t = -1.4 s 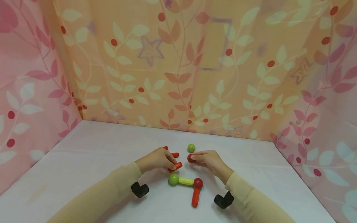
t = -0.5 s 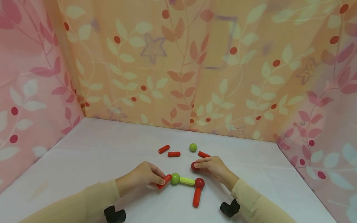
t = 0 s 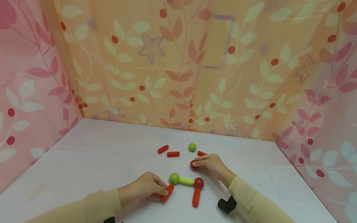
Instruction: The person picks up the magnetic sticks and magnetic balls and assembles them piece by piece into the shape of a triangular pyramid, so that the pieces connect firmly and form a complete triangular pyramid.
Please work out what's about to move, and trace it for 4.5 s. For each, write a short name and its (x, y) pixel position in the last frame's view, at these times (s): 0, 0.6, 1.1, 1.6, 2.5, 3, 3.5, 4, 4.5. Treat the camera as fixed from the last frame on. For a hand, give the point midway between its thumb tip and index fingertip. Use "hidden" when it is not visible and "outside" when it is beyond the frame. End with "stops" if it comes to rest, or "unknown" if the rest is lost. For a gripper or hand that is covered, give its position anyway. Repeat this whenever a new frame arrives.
red magnetic stick: (167, 193) (169, 190) (171, 186) (170, 180) (174, 173) stops
red magnetic ball: (194, 165) (194, 164) (196, 161) (195, 164) (192, 165) (191, 162) (184, 163) (173, 164) (170, 166)
green magnetic ball: (174, 178) (174, 178) (176, 175) (175, 170) (180, 165) stops
yellow-green magnetic stick: (186, 181) (186, 181) (188, 177) (187, 173) (190, 171) stops
red magnetic ball: (199, 183) (199, 183) (200, 178) (199, 175) (201, 177) stops
red magnetic stick: (196, 197) (196, 197) (198, 192) (196, 188) (194, 188) stops
left hand: (167, 194) (168, 191) (170, 186) (170, 181) (174, 173) (176, 165) (182, 164) (173, 164) (170, 165)
right hand: (193, 163) (192, 163) (195, 160) (194, 162) (192, 164) (190, 161) (183, 162) (192, 168) (190, 171)

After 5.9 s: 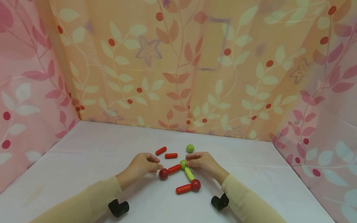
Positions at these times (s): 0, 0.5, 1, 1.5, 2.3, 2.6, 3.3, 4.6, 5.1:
red magnetic stick: (174, 169) (175, 168) (179, 169) (179, 170) (182, 174) (182, 175) (186, 175) stops
red magnetic ball: (163, 174) (164, 170) (168, 167) (168, 168) (172, 169) (173, 168) (179, 166) (180, 165) (180, 164)
green magnetic ball: (185, 164) (186, 165) (190, 169) (190, 172) (193, 180) (192, 183) stops
yellow-green magnetic stick: (189, 174) (188, 176) (189, 180) (188, 183) (188, 190) (185, 191) (185, 192) (180, 186) (180, 183)
red magnetic ball: (195, 185) (192, 188) (187, 194) (187, 197) (181, 203) (176, 203) (173, 199) (168, 186) (168, 182)
red magnetic stick: (184, 189) (179, 189) (175, 190) (174, 192) (171, 193) (172, 188) (174, 184) (173, 175) (174, 172)
left hand: (161, 168) (167, 190) (168, 188) (169, 191) (167, 190) (170, 184) (173, 186) (172, 175) (174, 172)
right hand: (186, 161) (185, 164) (189, 168) (187, 168) (182, 175) (182, 175) (185, 175) stops

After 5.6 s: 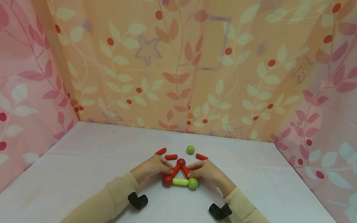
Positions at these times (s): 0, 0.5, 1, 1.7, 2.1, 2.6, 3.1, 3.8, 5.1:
red magnetic stick: (161, 152) (161, 152) (161, 152) (160, 152) (161, 153) (160, 154) (162, 152) (166, 158) (172, 162)
red magnetic stick: (201, 157) (201, 157) (201, 157) (201, 158) (201, 159) (201, 161) (201, 162) (196, 164) (191, 168)
left hand: (173, 172) (169, 160) (158, 145) (159, 153) (158, 155) (158, 157) (159, 154) (164, 160) (171, 165)
right hand: (186, 173) (196, 161) (205, 150) (203, 157) (202, 160) (203, 163) (202, 164) (196, 165) (192, 169)

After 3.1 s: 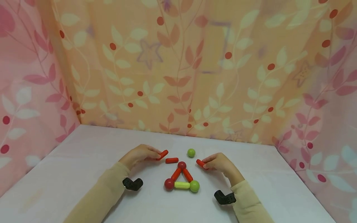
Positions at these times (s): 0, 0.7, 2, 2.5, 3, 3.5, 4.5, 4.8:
red magnetic stick: (163, 155) (167, 161) (174, 165) (174, 165) (176, 170) (176, 171) stops
red magnetic stick: (202, 164) (197, 167) (192, 170) (192, 171) (192, 172) (192, 172) (189, 174) (189, 174)
left hand: (160, 157) (165, 162) (172, 167) (173, 169) (174, 171) (173, 174) stops
right hand: (203, 166) (197, 168) (193, 172) (192, 173) (192, 174) stops

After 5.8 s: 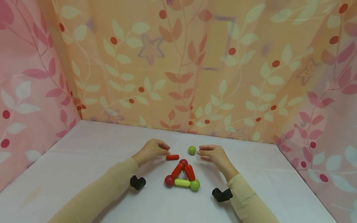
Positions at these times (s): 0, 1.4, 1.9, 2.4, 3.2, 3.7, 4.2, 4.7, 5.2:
red magnetic stick: (172, 157) (174, 156) (180, 154) (184, 156) (184, 158) (185, 159) (184, 159) (185, 161) (185, 161)
left hand: (169, 153) (175, 157) (181, 156) (184, 158) (184, 159) (183, 157) (184, 157) (183, 158) (181, 164)

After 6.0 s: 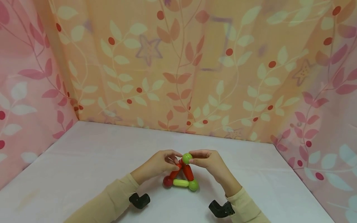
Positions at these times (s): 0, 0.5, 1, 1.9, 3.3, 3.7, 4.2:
right hand: (188, 157) (186, 159) (184, 161) (186, 168) (187, 171) stops

